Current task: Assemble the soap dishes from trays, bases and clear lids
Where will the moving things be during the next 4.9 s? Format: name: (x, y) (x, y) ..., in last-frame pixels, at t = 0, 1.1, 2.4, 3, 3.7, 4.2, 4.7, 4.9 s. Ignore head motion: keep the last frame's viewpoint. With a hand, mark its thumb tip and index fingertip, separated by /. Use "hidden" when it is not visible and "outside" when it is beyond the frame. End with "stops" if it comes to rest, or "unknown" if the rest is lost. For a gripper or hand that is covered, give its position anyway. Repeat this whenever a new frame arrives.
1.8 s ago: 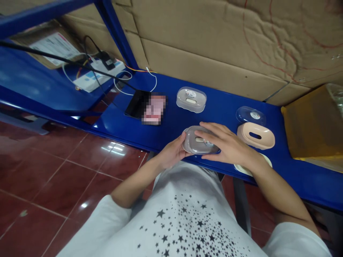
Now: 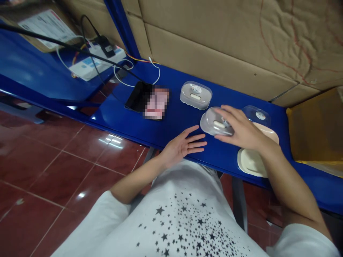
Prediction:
clear oval lid: (218, 120) (225, 111) stops
gray slotted soap tray: (217, 124) (223, 115) stops
clear oval lid: (257, 116) (257, 116) (257, 113) (261, 123) (212, 140) (224, 143) (259, 128) (262, 119)
peach slotted soap tray: (266, 133) (266, 133) (211, 136) (213, 140) (209, 143) (221, 146) (256, 131) (259, 123)
cream soap dish base: (253, 163) (222, 156) (210, 138) (212, 142) hidden hidden hidden hidden
left hand: (189, 128)/(201, 127) (212, 144)/(223, 147) (196, 125)/(206, 128) (197, 128)/(205, 130) (197, 127)/(209, 133) (200, 130)/(210, 132) (208, 142)/(210, 141) (208, 143)/(211, 142)
right hand: (216, 137)/(213, 111) (219, 173)/(213, 161) (247, 130)/(250, 114) (246, 135)/(257, 113) (208, 157)/(205, 136) (221, 159)/(224, 136) (252, 140)/(259, 123) (251, 130)/(260, 107)

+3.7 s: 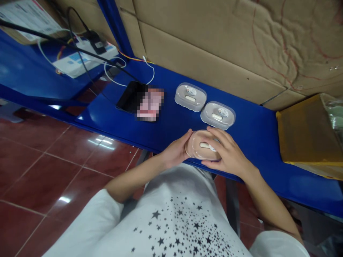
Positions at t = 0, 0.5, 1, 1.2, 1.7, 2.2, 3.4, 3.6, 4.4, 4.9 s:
clear oval lid: (191, 94) (191, 94) (191, 94) (191, 94) (191, 94) (181, 104) (191, 95) stops
gray slotted soap tray: (190, 99) (190, 99) (190, 99) (190, 99) (190, 99) (184, 113) (180, 130) (180, 128) (183, 112) (185, 113)
gray slotted soap tray: (217, 118) (217, 118) (217, 118) (217, 118) (217, 118) (217, 118) (217, 118) (217, 118) (217, 118) (213, 126)
clear oval lid: (206, 143) (217, 147) (252, 131) (254, 123) (268, 125) stops
peach slotted soap tray: (204, 146) (215, 150) (250, 134) (252, 126) (267, 130) stops
left hand: (192, 129)/(204, 136) (194, 133)/(205, 135) (202, 145)/(204, 144) (203, 146)/(205, 145) (202, 146)/(204, 145) (163, 115)/(183, 116) (169, 119)/(185, 120) (169, 118)/(185, 119) (176, 138)/(176, 126) (200, 146)/(201, 130)
right hand: (203, 160)/(199, 138) (215, 162)/(218, 139) (245, 143)/(251, 126) (244, 133)/(252, 111) (208, 115)/(208, 91) (180, 118)/(172, 96) (181, 144)/(182, 138) (184, 139)/(184, 138) (179, 123)/(180, 119) unknown

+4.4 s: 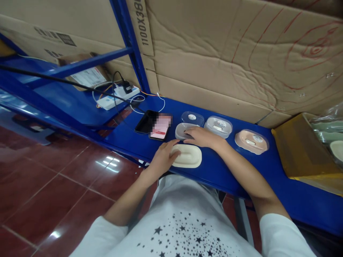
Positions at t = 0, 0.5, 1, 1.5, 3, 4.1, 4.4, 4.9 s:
clear oval lid: (219, 125) (216, 124) (211, 122) (218, 122) stops
gray slotted soap tray: (218, 128) (213, 138) (207, 150) (201, 145) (215, 137) stops
cream soap dish base: hidden hidden (206, 153) (200, 148) (218, 165) (218, 155) stops
clear oval lid: (253, 140) (253, 140) (253, 140) (253, 140) (253, 140) (254, 133) (219, 153) (230, 147)
peach slotted soap tray: (251, 143) (251, 143) (251, 143) (251, 143) hidden (251, 136) (215, 157) (212, 156)
left hand: (181, 153)/(181, 142) (201, 158)/(201, 145) (186, 138)/(205, 140) (184, 137)/(198, 136) (212, 164)/(219, 166) (217, 175)/(222, 176) (218, 181)/(210, 149) (214, 171)/(205, 148)

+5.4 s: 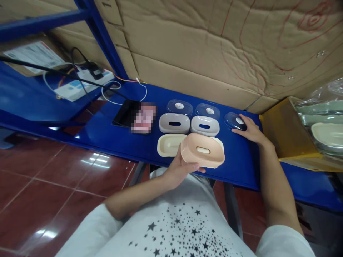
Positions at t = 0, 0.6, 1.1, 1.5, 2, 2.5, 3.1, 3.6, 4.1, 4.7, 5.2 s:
gray slotted soap tray: (205, 126) (205, 126) (205, 126) (205, 126) (205, 126) (205, 126) (205, 126) (205, 126) (210, 131) stops
cream soap dish base: (207, 146) (207, 146) (207, 146) (207, 146) (207, 146) (207, 146) (208, 156) (208, 157) (208, 157) (211, 153) (208, 151)
peach slotted soap tray: (203, 150) (198, 146) (223, 129) (236, 136) (236, 134) (236, 134) (236, 134) (235, 133) (237, 135) stops
cream soap dish base: (203, 153) (206, 153) (209, 152) (240, 180) (227, 163) (240, 155) (238, 158) stops
left hand: (201, 166)/(194, 141) (201, 161)/(193, 140) (212, 167)/(202, 144) (242, 189)/(239, 173) (235, 169)/(237, 166) (204, 175)/(211, 160) (192, 168)/(199, 159) (197, 145)/(201, 129) (201, 155)/(204, 134) (205, 163)/(210, 145) (202, 118)/(201, 105)
right hand: (231, 129)/(240, 115) (203, 163)/(197, 150) (229, 143)/(229, 134) (237, 145)/(235, 141) (229, 174)/(225, 160) (239, 168)/(233, 160) (219, 167)/(214, 154) (233, 143)/(229, 132) (231, 148)/(229, 132) (226, 155)/(228, 137) (234, 121)/(231, 113)

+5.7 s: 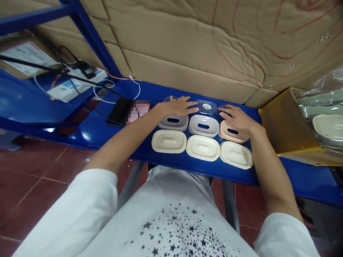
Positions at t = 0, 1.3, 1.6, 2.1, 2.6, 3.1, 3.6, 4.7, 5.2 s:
clear oval lid: (169, 101) (172, 106) (172, 106) (172, 106) (169, 105) (162, 131) (158, 140) (168, 101) (169, 101)
gray slotted soap tray: (173, 121) (173, 121) (173, 120) (155, 144) (159, 145) (165, 143) (164, 144) (169, 105) (169, 105)
cream soap dish base: (169, 141) (154, 151) (152, 151) (151, 156) (157, 149) (165, 148) hidden hidden hidden
left hand: (198, 110)/(197, 103) (139, 152)/(149, 144) (139, 151)/(143, 141) (131, 144)/(150, 142) (137, 145)/(149, 138) (146, 139)/(159, 136) (144, 140)/(162, 133) (158, 143)/(166, 138) (165, 149)/(172, 147)
right hand: (221, 114)/(217, 110) (163, 162)/(159, 163) (173, 133)/(165, 127) (162, 157)/(148, 157) (170, 123)/(162, 106) (166, 144)/(159, 118) (165, 159)/(155, 134) (172, 115)/(166, 91) (199, 162)/(196, 162)

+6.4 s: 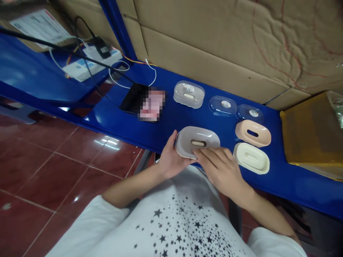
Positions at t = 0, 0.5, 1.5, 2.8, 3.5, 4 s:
clear oval lid: (223, 106) (223, 106) (195, 140) (221, 107) (222, 102) (222, 102)
gray slotted soap tray: (198, 142) (195, 142) (193, 144) (220, 112) (220, 107) (220, 107)
cream soap dish base: (251, 158) (251, 158) (251, 158) (251, 158) (249, 158) (211, 150)
left hand: (179, 131)/(197, 135) (177, 131)/(192, 132) (179, 132)/(192, 135) (185, 132)/(201, 132) (188, 142)/(202, 140) (185, 138)/(204, 142)
right hand: (203, 160)/(194, 152) (216, 130)/(209, 118) (194, 159)/(187, 136) (219, 126)/(219, 103) (240, 161)/(240, 155) (220, 152)/(216, 140)

